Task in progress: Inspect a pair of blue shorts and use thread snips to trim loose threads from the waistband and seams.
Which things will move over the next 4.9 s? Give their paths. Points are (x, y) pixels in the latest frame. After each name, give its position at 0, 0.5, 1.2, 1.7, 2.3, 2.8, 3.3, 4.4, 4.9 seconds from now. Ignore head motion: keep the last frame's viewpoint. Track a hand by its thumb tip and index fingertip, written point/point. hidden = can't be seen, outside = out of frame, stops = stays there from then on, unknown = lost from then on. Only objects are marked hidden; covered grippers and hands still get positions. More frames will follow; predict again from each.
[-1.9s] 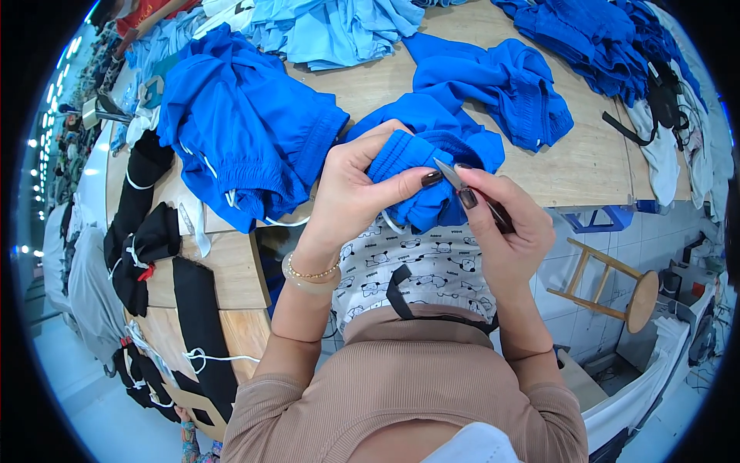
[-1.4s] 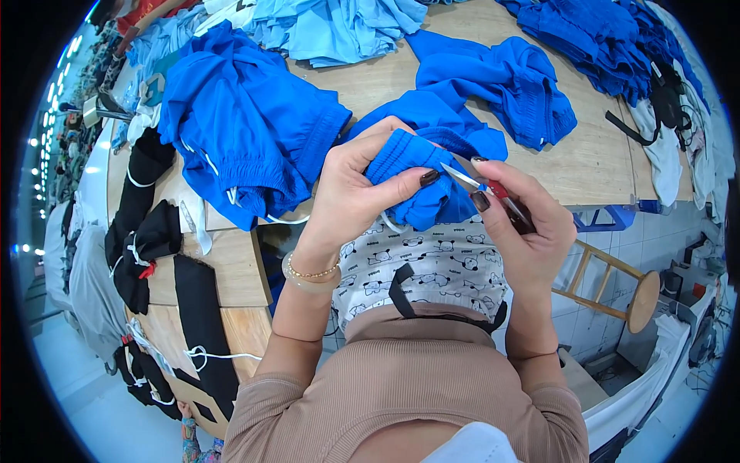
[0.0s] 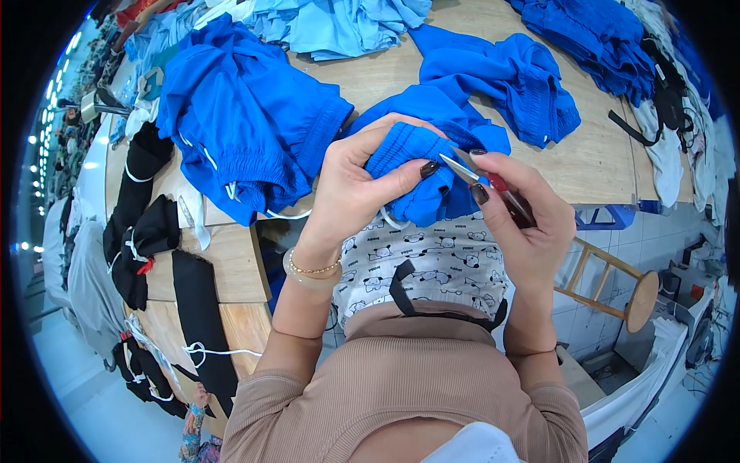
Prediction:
royal blue shorts: (434, 144) (435, 144) (436, 143) (434, 144) (436, 145) (428, 151) (423, 159) (421, 149) (424, 149)
red-handled thread snips: (489, 182) (492, 180) (485, 177) (498, 167) (529, 161) (451, 143) (468, 110) (498, 143) (475, 196)
left hand: (424, 169)/(432, 145) (428, 170)/(434, 146) (430, 168)/(433, 143) (424, 170)/(435, 145) (420, 173)/(426, 154) (411, 196)/(409, 174) (423, 216)/(424, 201) (425, 192)/(430, 174) (419, 181)/(420, 162)
right hand: (485, 191)/(483, 159) (483, 189)/(484, 157) (483, 178)/(482, 155) (496, 175)/(498, 145) (510, 170)/(528, 130) (453, 144)/(446, 145) (463, 114)/(460, 119) (492, 155)/(506, 149) (466, 203)/(471, 194)

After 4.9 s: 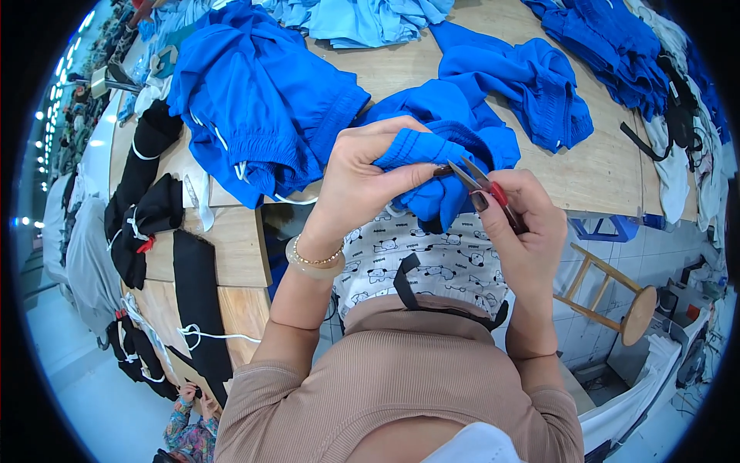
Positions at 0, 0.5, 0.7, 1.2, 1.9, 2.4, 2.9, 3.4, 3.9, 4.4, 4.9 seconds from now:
red-handled thread snips: (489, 191) (486, 187) (491, 187) (493, 185) (501, 177) (494, 186) (489, 183) (489, 185) (499, 176) (531, 145) (501, 159)
left hand: (435, 172)/(437, 154) (430, 172)/(438, 152) (439, 172)/(440, 156) (437, 167)/(444, 150) (439, 166)/(448, 150) (437, 167)/(445, 151) (436, 167)/(445, 151) (443, 175)/(451, 153) (446, 169)/(455, 152) (439, 165)/(453, 149) (438, 172)/(441, 158)
right hand: (480, 197)/(485, 188) (478, 194)/(480, 186) (480, 193)/(483, 184) (484, 191)/(486, 185) (492, 188)/(498, 174) (485, 193)/(489, 184) (485, 193)/(484, 179) (478, 197)/(485, 180) (530, 161)/(489, 172) (512, 155)/(503, 152) (478, 169)/(478, 165)

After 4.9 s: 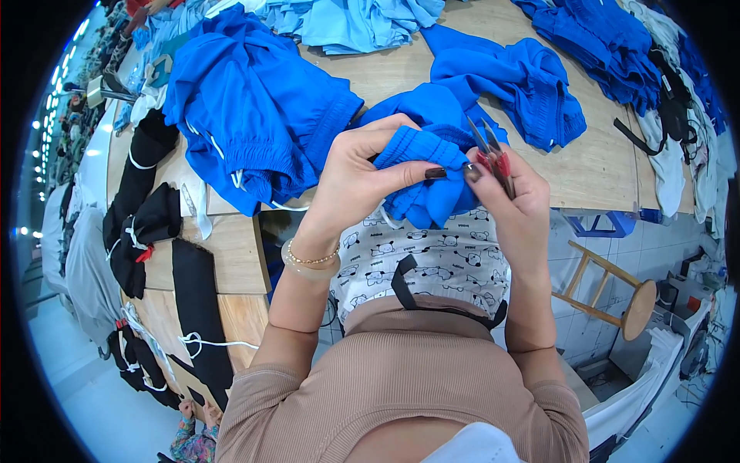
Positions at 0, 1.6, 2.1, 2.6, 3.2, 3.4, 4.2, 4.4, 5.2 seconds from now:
red-handled thread snips: (495, 160) (480, 180) (501, 181) (487, 186) (491, 178) (474, 195) (489, 186) (489, 185) (478, 182)
right hand: (472, 171)/(472, 167) (502, 166)/(476, 179) (520, 164)/(485, 191) (507, 167)/(476, 194) (513, 167)/(480, 190) (489, 191)/(472, 203) (506, 170)/(484, 200) (508, 169)/(485, 199) (498, 164)/(470, 194)

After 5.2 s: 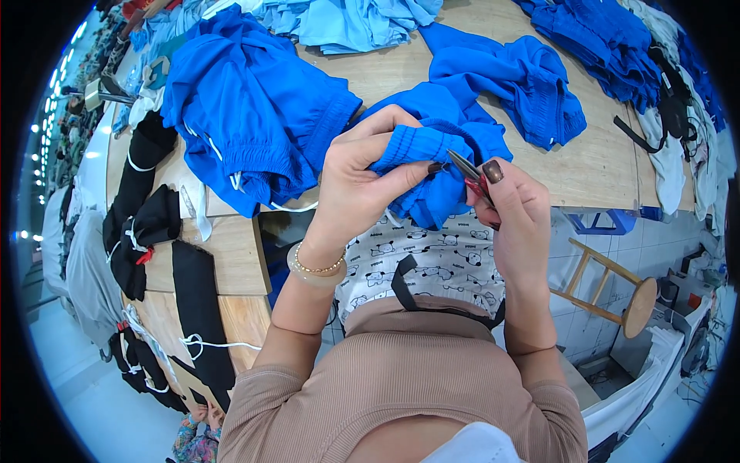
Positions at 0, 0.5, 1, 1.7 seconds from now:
red-handled thread snips: (478, 183) (510, 151) (502, 176) (494, 128)
left hand: (432, 166)/(436, 150) (439, 187)/(445, 162) (437, 173)/(436, 145) (441, 193)/(437, 170)
right hand: (497, 165)/(469, 195) (472, 166)/(482, 157) (492, 181)/(485, 181) (487, 139)/(470, 139)

